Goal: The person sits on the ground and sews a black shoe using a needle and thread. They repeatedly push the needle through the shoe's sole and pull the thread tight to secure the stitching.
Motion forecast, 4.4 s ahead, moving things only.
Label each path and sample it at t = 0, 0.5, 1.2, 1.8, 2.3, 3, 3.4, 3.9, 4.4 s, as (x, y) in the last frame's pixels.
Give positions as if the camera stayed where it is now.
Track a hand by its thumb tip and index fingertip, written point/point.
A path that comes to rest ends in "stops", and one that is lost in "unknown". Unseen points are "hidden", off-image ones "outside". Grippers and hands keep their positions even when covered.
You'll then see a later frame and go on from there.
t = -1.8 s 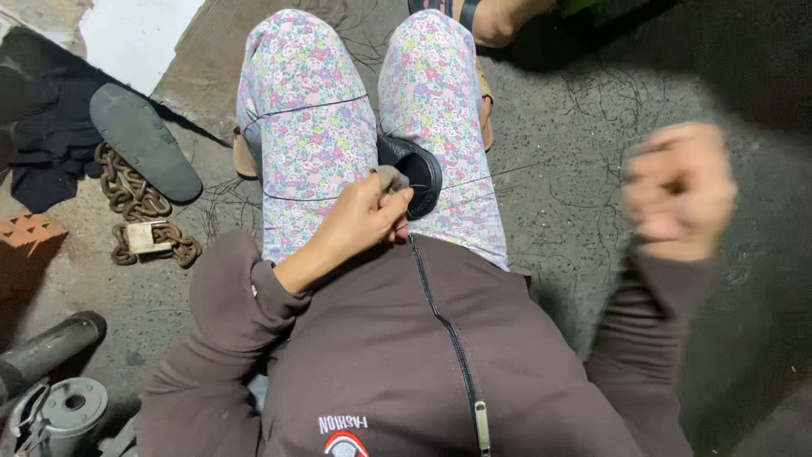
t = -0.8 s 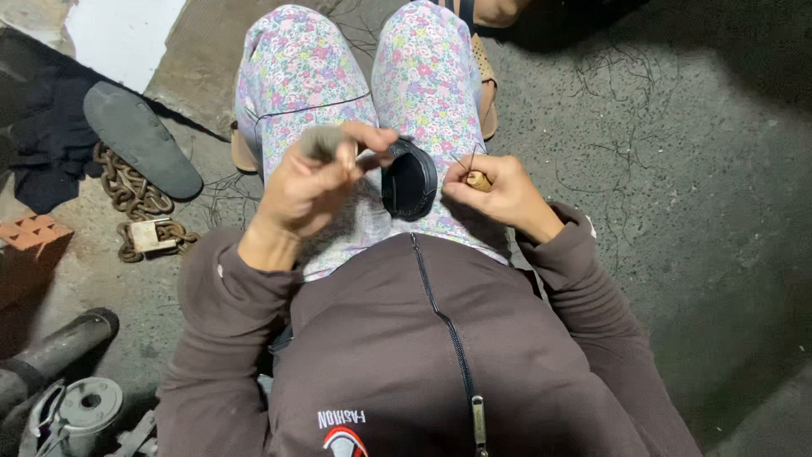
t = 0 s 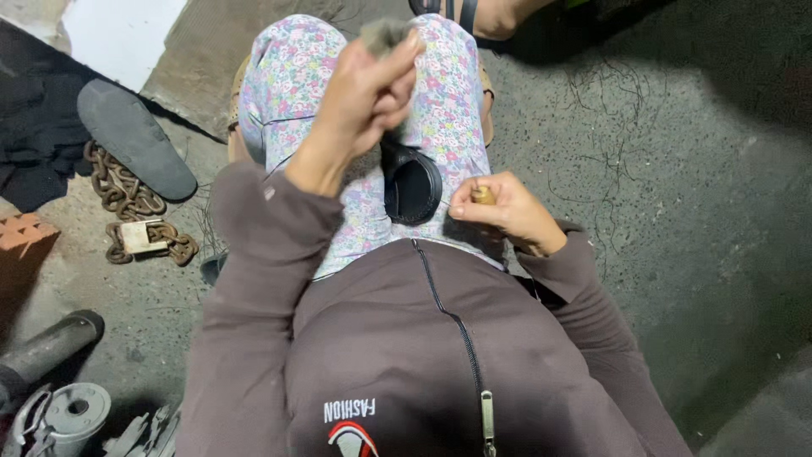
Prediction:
black slide sandal: (411, 184) (411, 184) (411, 184) (415, 190) (413, 195) (423, 189) (412, 174) (414, 169) (419, 169)
wooden-handled sewing awl: (482, 194) (524, 214) (494, 202) (477, 205) (473, 201) (466, 210) (456, 227) (457, 216) (467, 224)
long black thread: (412, 114) (333, 155) (280, 170) (412, 192) (292, 173) (299, 188) (298, 217) (313, 207) (312, 207)
left hand: (426, 51)/(416, 57) (163, 68)/(161, 80) outside (415, 170)/(411, 154) (430, 176)/(411, 161) (431, 204)/(422, 190) (407, 233)/(406, 233) (416, 200)/(421, 190) (422, 213)/(425, 186)
right hand: (452, 210)/(456, 212) (507, 220)/(489, 192) (488, 213)/(468, 186) (474, 210)/(442, 186) (483, 208)/(448, 188) (457, 215)/(446, 204) (447, 234)/(432, 221) (454, 220)/(440, 206) (474, 232)/(450, 212)

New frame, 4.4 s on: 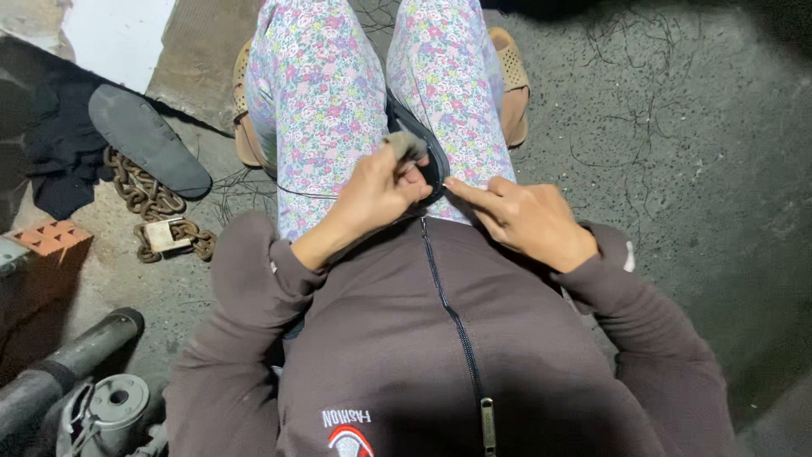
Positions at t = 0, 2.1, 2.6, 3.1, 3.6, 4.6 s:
wooden-handled sewing awl: (472, 198) (591, 148) (471, 179) (470, 169) (522, 145) (466, 188)
long black thread: (311, 196) (471, 178) (467, 127) (472, 120) (448, 122) (312, 155)
left hand: (424, 191)/(425, 163) (391, 190)/(413, 175) (391, 138)/(386, 132) outside/(431, 10) (382, 172)/(397, 163) (425, 191)/(399, 183)
right hand: (481, 206)/(453, 187) (584, 150)/(587, 129) (439, 195)/(449, 193) (435, 186)/(450, 185) (507, 152)/(490, 131) (469, 194)/(440, 174)

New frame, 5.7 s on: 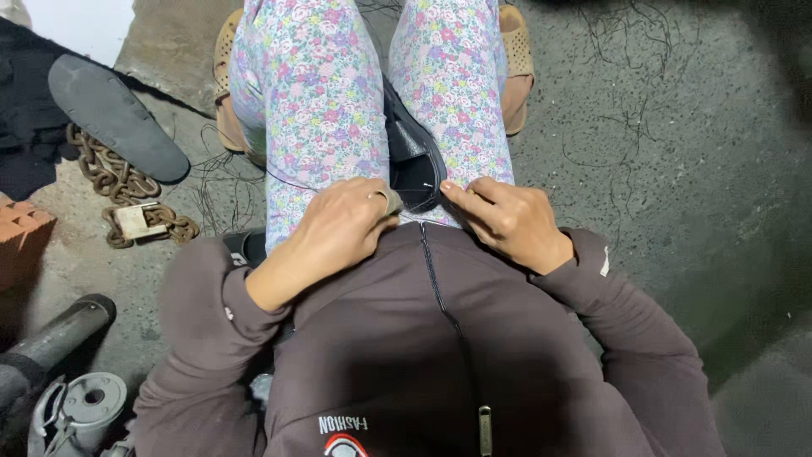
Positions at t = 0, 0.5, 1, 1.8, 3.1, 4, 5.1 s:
black slide sandal: (412, 152) (413, 143) (425, 145) (415, 143) (416, 147) (396, 143) (396, 143)
wooden-handled sewing awl: (464, 196) (467, 193) (529, 216) (475, 231) (743, 208) (486, 186) (548, 193)
long black thread: (298, 184) (311, 188) (322, 177) (330, 163) (481, 201) (478, 137) (305, 156)
left hand: (396, 220)/(387, 223) (419, 196)/(426, 170) (428, 170)/(436, 147) (439, 205)/(424, 211) (399, 182)/(417, 167) (408, 43)/(409, 53) (113, 25)/(143, 45)
right hand: (467, 206)/(444, 191) (468, 203)/(442, 187) (532, 224)/(505, 206) (447, 239)/(445, 230) (780, 194)/(739, 191) (452, 210)/(445, 209) (546, 192)/(518, 166)

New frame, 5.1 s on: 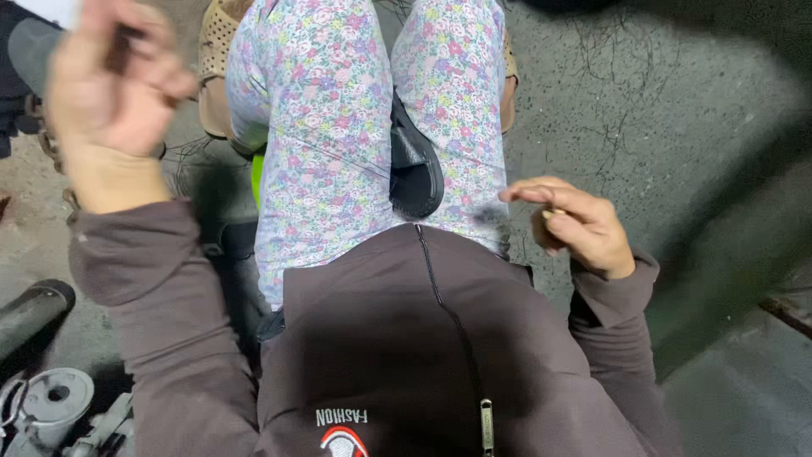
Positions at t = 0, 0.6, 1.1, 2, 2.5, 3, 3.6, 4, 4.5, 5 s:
black slide sandal: (415, 159) (425, 165) (425, 171) (418, 176) (411, 148) (413, 144) (427, 137) (421, 149) stops
wooden-handled sewing awl: (548, 213) (471, 209) (473, 205) (461, 200) (462, 205) (460, 205) (521, 233) (499, 222) (469, 240) (557, 218)
long black thread: (304, 159) (287, 145) (297, 151) (297, 150) (287, 182) (298, 191) (320, 186) (331, 187) (313, 192) (429, 194)
left hand: (100, 5)/(132, 29) (415, 159)/(415, 148) (428, 174)/(420, 167) (428, 169)/(416, 164) (400, 228)/(385, 227) (419, 202)/(416, 188) (435, 181)/(445, 161) (423, 224)/(411, 218) (426, 213)/(419, 217) (407, 205)/(403, 206)
right hand: (547, 213)/(520, 184) (470, 217)/(449, 192) (481, 214)/(447, 192) (447, 209)/(437, 196) (457, 213)/(439, 201) (456, 215)/(434, 197) (527, 243)/(500, 219) (462, 228)/(469, 210) (448, 239)/(445, 232) (563, 190)/(545, 183)

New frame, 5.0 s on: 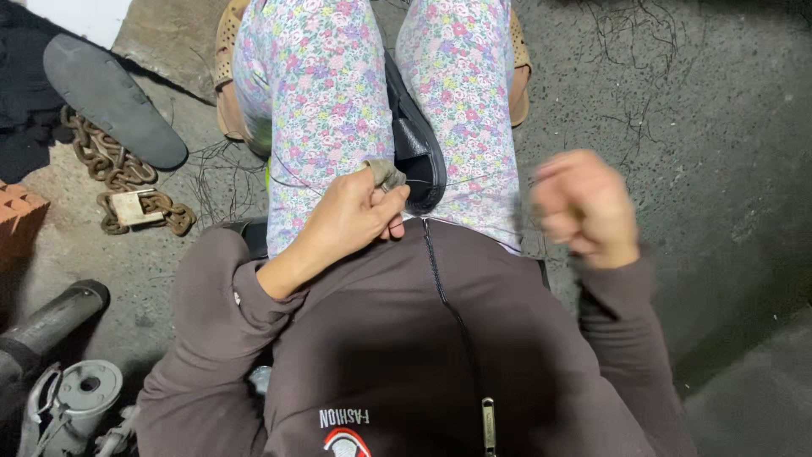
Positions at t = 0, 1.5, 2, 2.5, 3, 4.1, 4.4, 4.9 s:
black slide sandal: (415, 140) (415, 140) (415, 140) (415, 140) (417, 138) (412, 126) (416, 123) (410, 128)
wooden-handled sewing awl: (565, 203) (479, 170) (505, 175) (473, 191) (474, 185) (461, 193) stops
long black thread: (431, 183) (496, 75) (349, 135) (356, 153) (302, 143) (302, 150) (299, 175) (299, 181)
left hand: (408, 194)/(405, 196) (447, 7)/(446, 30) (294, 111)/(293, 115) (315, 96)/(301, 70) (428, 163)/(416, 159) (402, 192)/(391, 199) (416, 219)/(419, 223) (395, 194)/(403, 195)
right hand: (570, 173)/(551, 167) (446, 190)/(450, 193) (500, 181)/(482, 148) (476, 203)/(450, 177) (483, 196)/(448, 178) (455, 204)/(442, 192) (457, 211)/(439, 198) (455, 212)/(435, 195)

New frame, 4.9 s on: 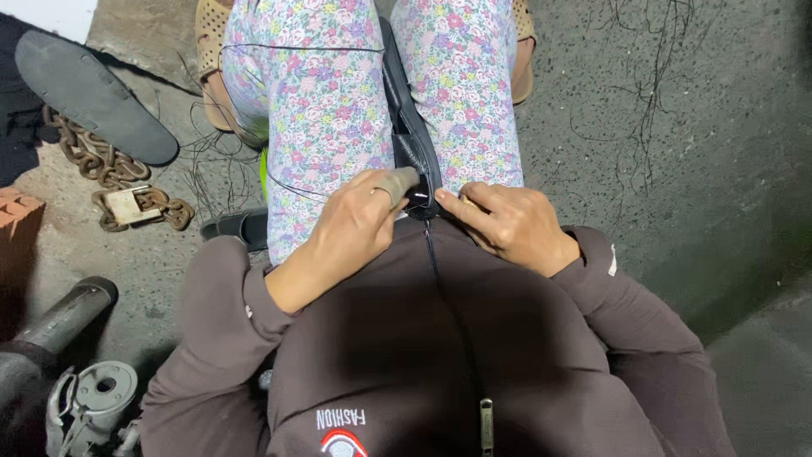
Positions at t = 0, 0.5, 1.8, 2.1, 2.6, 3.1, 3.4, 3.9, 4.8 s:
wooden-handled sewing awl: (464, 199) (464, 200) (496, 215) (471, 244) (467, 227) (790, 146) (480, 187) (476, 177) (487, 180)
long black thread: (294, 188) (292, 199) (323, 179) (314, 177) (311, 176) (518, 163) (486, 138) (428, 87) (332, 158)
left hand: (395, 197)/(404, 197) (415, 234)/(427, 239) (418, 225)/(403, 227) (431, 218)/(422, 222) (401, 204)/(403, 209) (387, 198)/(406, 185) (394, 200)/(394, 209) (376, 80)/(375, 90) (291, 148)/(294, 147)
right hand: (458, 213)/(438, 196) (457, 210)/(435, 193) (459, 221)/(460, 204) (445, 244)/(434, 241) (454, 221)/(446, 217) outside (454, 201)/(453, 178) (442, 198)/(442, 196) (486, 185)/(462, 155)

